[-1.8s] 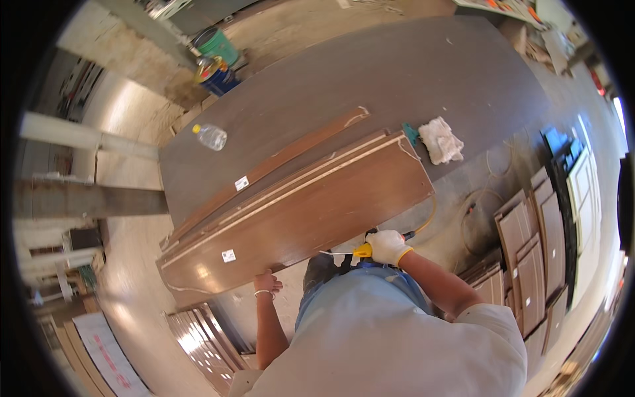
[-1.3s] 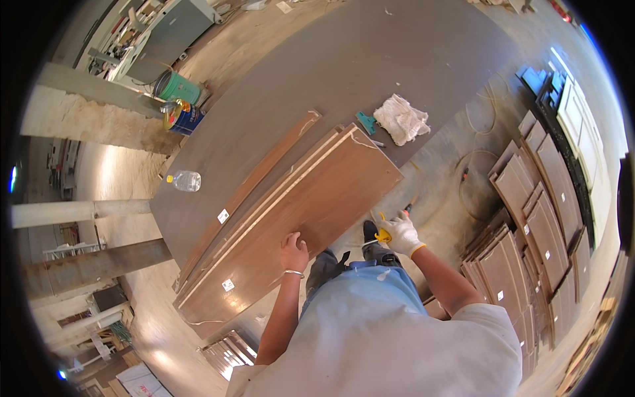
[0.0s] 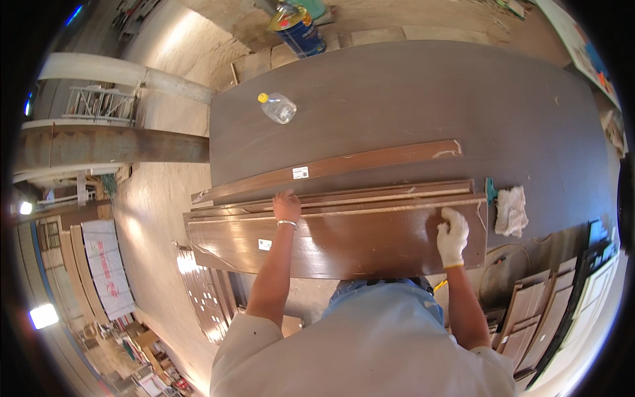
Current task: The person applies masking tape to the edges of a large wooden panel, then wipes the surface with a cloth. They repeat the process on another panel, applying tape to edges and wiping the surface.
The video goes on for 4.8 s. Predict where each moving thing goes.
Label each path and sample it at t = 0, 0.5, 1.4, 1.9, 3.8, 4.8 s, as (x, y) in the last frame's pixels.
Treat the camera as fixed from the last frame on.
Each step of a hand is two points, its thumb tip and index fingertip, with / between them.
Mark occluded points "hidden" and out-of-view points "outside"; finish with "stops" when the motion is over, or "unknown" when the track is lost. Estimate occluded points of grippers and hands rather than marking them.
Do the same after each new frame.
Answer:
off-white cloth rag: (511, 211) (511, 211) (546, 212) (548, 231) (539, 242) (539, 242)
roll of masking tape: hidden hidden (509, 211) (509, 211) (476, 297) (475, 311)
left hand: (295, 197)/(294, 191) (327, 181)/(328, 177) (339, 228)/(340, 220) (350, 260)/(350, 252) (475, 275)/(469, 269) (485, 324)/(482, 280)
right hand: (445, 224)/(445, 213) (447, 243)/(450, 228) (536, 224)/(538, 223) (537, 237)/(540, 238) (474, 323)/(473, 306) (469, 337)/(474, 325)

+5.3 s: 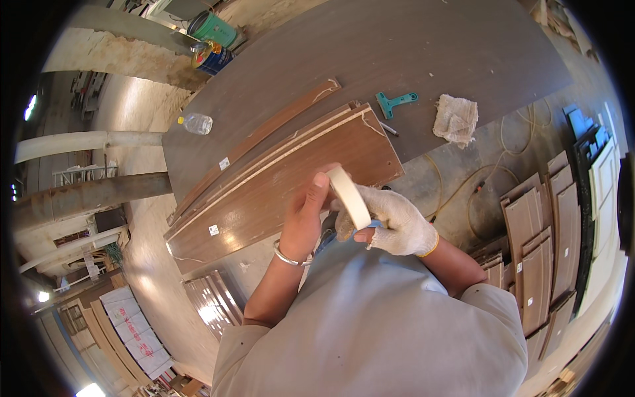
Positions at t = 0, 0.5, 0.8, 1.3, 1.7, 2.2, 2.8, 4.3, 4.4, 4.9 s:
roll of masking tape: (348, 198) (351, 186) (354, 178) (355, 175) (357, 182) (355, 182) (352, 182) (374, 182) stops
left hand: (323, 177)/(337, 165) (349, 212)/(351, 188) (344, 200)/(346, 188) (342, 195)/(338, 184) (333, 198)/(336, 194) (340, 203)/(339, 197) (347, 196)/(346, 187) (363, 192)/(363, 189) (363, 192)/(362, 190) (358, 194)/(355, 191)
right hand: (357, 240)/(333, 194) (358, 225)/(342, 176) (358, 214)/(352, 163) (355, 207)/(362, 155) (355, 211)/(357, 163) (358, 210)/(358, 163) (359, 204)/(356, 160) (373, 199)/(374, 172) (372, 200)/(369, 184) (371, 202)/(366, 187)

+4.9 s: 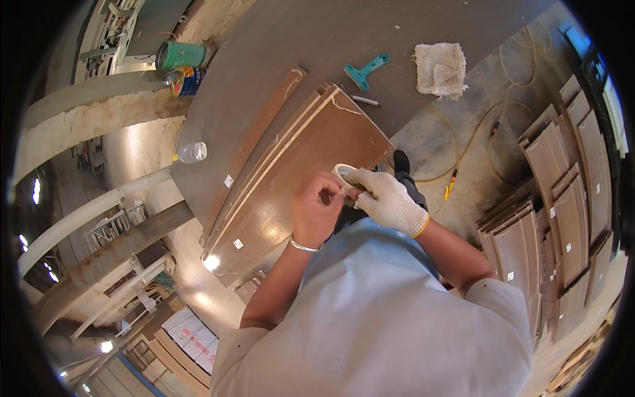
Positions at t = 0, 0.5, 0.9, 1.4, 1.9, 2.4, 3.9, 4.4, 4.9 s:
roll of masking tape: (348, 179) (346, 164) (348, 162) (354, 160) (341, 168) (343, 167) (346, 172) (348, 162) (358, 189)
short piece of masking tape: hidden hidden (340, 149) (309, 82) (331, 91) (334, 90) (338, 94) (333, 89) (333, 89)
left hand: (341, 192)/(335, 190) (347, 172)/(342, 169) (342, 163)/(336, 157) (311, 96)/(304, 93) (333, 96)/(332, 93) (335, 96)/(333, 93) (339, 97)/(334, 93) (327, 101)/(323, 95) (346, 204)/(350, 192)
right hand: (354, 198)/(348, 181) (356, 168)/(352, 173) (353, 156)/(345, 162) (368, 157)/(361, 164) (347, 166)/(343, 175) (348, 164)/(345, 176) (352, 168)/(350, 176) (350, 178)/(350, 159) (355, 213)/(356, 187)

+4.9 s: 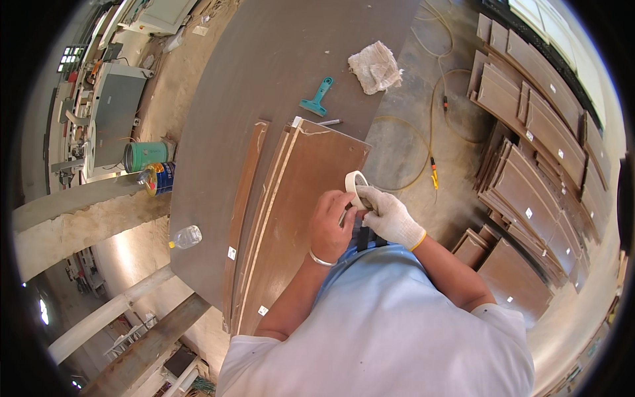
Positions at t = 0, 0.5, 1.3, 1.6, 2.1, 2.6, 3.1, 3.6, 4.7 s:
roll of masking tape: (357, 190) (368, 220) (373, 212) (376, 204) (372, 198) (364, 199) (359, 200) (361, 198) (342, 206)
left hand: (352, 207)/(351, 192) (360, 234)/(360, 224) (366, 228)/(367, 223) (368, 221)/(370, 216) (361, 213)/(363, 208) (360, 210)/(355, 214) (355, 214)/(355, 206) (363, 213)/(358, 204) (345, 215)/(342, 216)
right hand: (364, 215)/(355, 191) (370, 238)/(365, 224) (375, 233)/(371, 212) (377, 227)/(370, 203) (373, 221)/(366, 198) (368, 223)/(360, 201) (367, 220)/(356, 196) (372, 217)/(360, 200) (355, 215)/(344, 205)

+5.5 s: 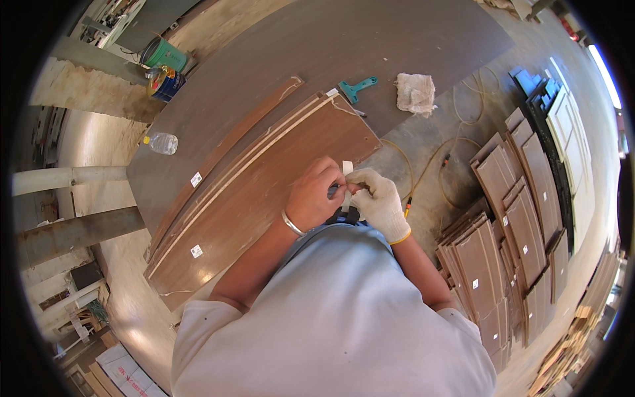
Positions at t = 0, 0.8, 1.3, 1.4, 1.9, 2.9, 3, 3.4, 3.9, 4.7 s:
roll of masking tape: (347, 179) (337, 182) (343, 172) (345, 172) (347, 171) (344, 168) (343, 168) (346, 164) (358, 155) (374, 177)
longer strip of masking tape: hidden hidden hidden hidden hidden (345, 176) (345, 177) (351, 170) (346, 164) (319, 107)
left hand: (341, 189)/(339, 185) (335, 187)/(334, 185) (338, 179)/(337, 174) (340, 180)/(338, 175) (343, 183)/(346, 180) (335, 197)/(338, 196) (337, 198)/(339, 196) (334, 193)/(335, 193) (342, 156)/(341, 154) (321, 110)/(319, 111)
right hand: (355, 191)/(348, 180) (343, 186)/(341, 181) (350, 180)/(357, 143) (351, 179)/(355, 145) (354, 173)/(358, 147) (354, 165)/(355, 148) (354, 164)/(356, 149) (366, 155)/(366, 148) (369, 154)/(374, 135) (381, 176)/(381, 159)

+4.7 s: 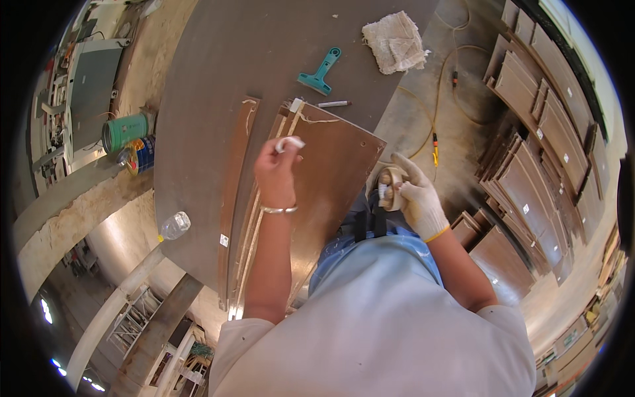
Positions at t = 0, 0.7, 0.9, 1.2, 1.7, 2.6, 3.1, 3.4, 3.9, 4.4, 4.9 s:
roll of masking tape: (390, 189) (401, 174) (401, 173) (404, 130) (371, 108) (361, 105) (363, 107) (367, 107) (367, 107) (369, 107) (374, 110)
longer strip of masking tape: (290, 143) (324, 120) (324, 120) (332, 125) stops
left hand: (294, 146)/(293, 147) (326, 117)/(315, 116) (328, 117)/(316, 116) (333, 122)/(318, 118) (336, 125)/(324, 120) (325, 128)/(320, 120) (322, 122)/(318, 120) stops
right hand: (396, 188)/(390, 157) (407, 180)/(397, 158) (406, 177)/(396, 158) (389, 149)/(382, 134) (348, 116)/(350, 116) (338, 126)/(342, 118) (340, 128)/(346, 121) (344, 130)/(349, 122) (341, 131)/(350, 123) (348, 129)/(352, 125) (354, 134)/(359, 130)

